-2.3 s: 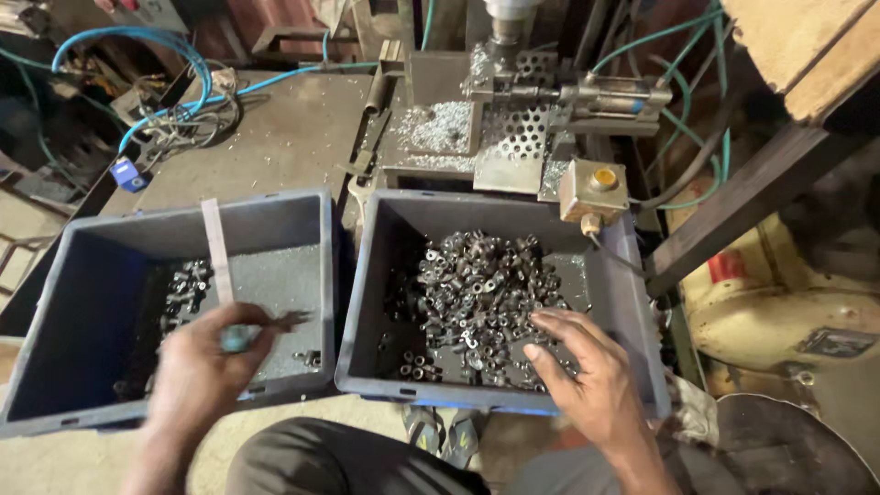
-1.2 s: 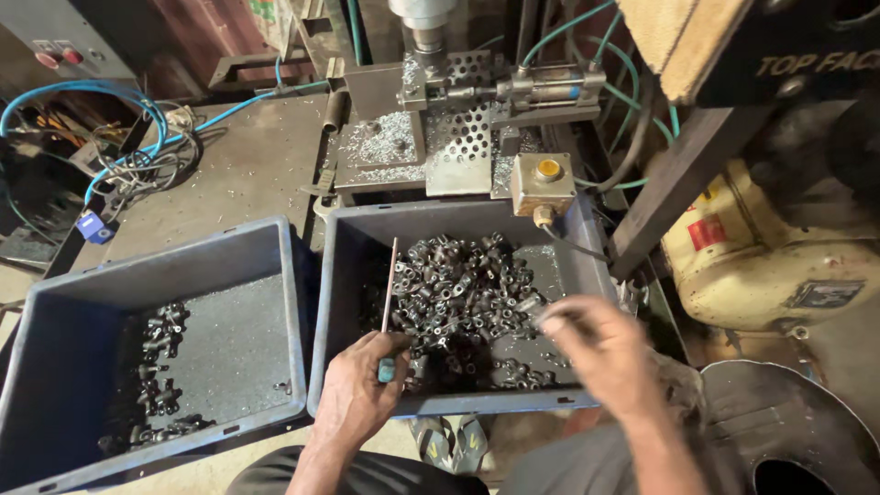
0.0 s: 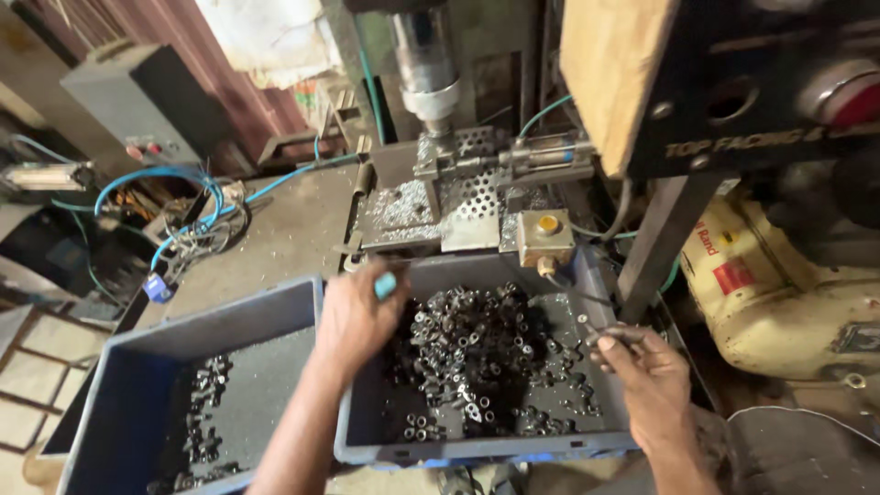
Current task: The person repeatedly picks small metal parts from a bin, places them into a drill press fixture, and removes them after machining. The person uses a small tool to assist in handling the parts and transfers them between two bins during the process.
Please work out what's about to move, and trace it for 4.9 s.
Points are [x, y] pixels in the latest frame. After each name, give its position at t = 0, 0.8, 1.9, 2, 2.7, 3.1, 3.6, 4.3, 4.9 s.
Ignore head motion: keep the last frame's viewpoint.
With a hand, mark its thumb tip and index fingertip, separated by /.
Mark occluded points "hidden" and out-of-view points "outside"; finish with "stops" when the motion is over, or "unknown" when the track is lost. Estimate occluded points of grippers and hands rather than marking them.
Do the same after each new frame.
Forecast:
metal file with teal handle: [389, 276] [444, 174] [396, 276] [394, 275] [394, 274] [391, 272] [254, 347] [216, 420] [324, 367]
small metal rocker arm: [593, 331] [585, 332] [456, 209] [464, 192] [447, 165] stops
left hand: [404, 283]/[394, 271] [419, 178]/[420, 180] [398, 302]/[392, 282] [397, 300]/[392, 281] [398, 300]/[391, 282] [398, 299]/[390, 279] [263, 344]/[257, 327] [229, 447]/[214, 448] [352, 371]/[345, 354]
right hand: [605, 344]/[606, 333] [596, 348]/[595, 334] [492, 212]/[491, 209] [490, 190]/[491, 189] [503, 218]/[512, 191] [541, 278]/[559, 251] [486, 395]/[493, 363] [487, 396]/[493, 367] [488, 393]/[492, 357]

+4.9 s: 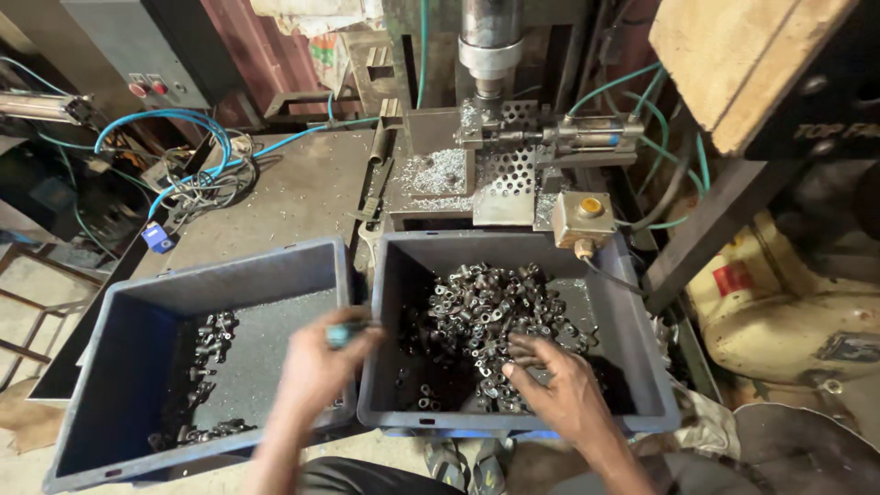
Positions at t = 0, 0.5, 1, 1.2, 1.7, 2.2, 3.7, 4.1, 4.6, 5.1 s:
metal file with teal handle: [344, 331] [496, 297] [477, 315] [433, 317] [441, 329] [429, 285] [428, 217] [411, 278] [429, 267] [432, 266]
small metal rocker arm: [369, 326] [523, 334] [529, 340] [533, 337] [640, 303] [627, 297] [612, 300] [602, 279] [523, 151] [530, 144]
left hand: [372, 337]/[364, 320] [523, 344]/[517, 325] [495, 358]/[488, 331] [444, 357]/[439, 329] [440, 379]/[431, 329] [439, 285]/[434, 273] [418, 236]/[414, 226] [418, 280]/[416, 269] [419, 283]/[422, 268] [422, 285]/[425, 270]
right hand: [510, 370]/[514, 335] [530, 356]/[525, 323] [537, 353]/[533, 331] [539, 354]/[537, 334] [658, 311]/[655, 303] [632, 316]/[638, 307] [619, 319]/[622, 309] [621, 298]/[619, 286] [529, 150]/[532, 151] [537, 139]/[541, 141]

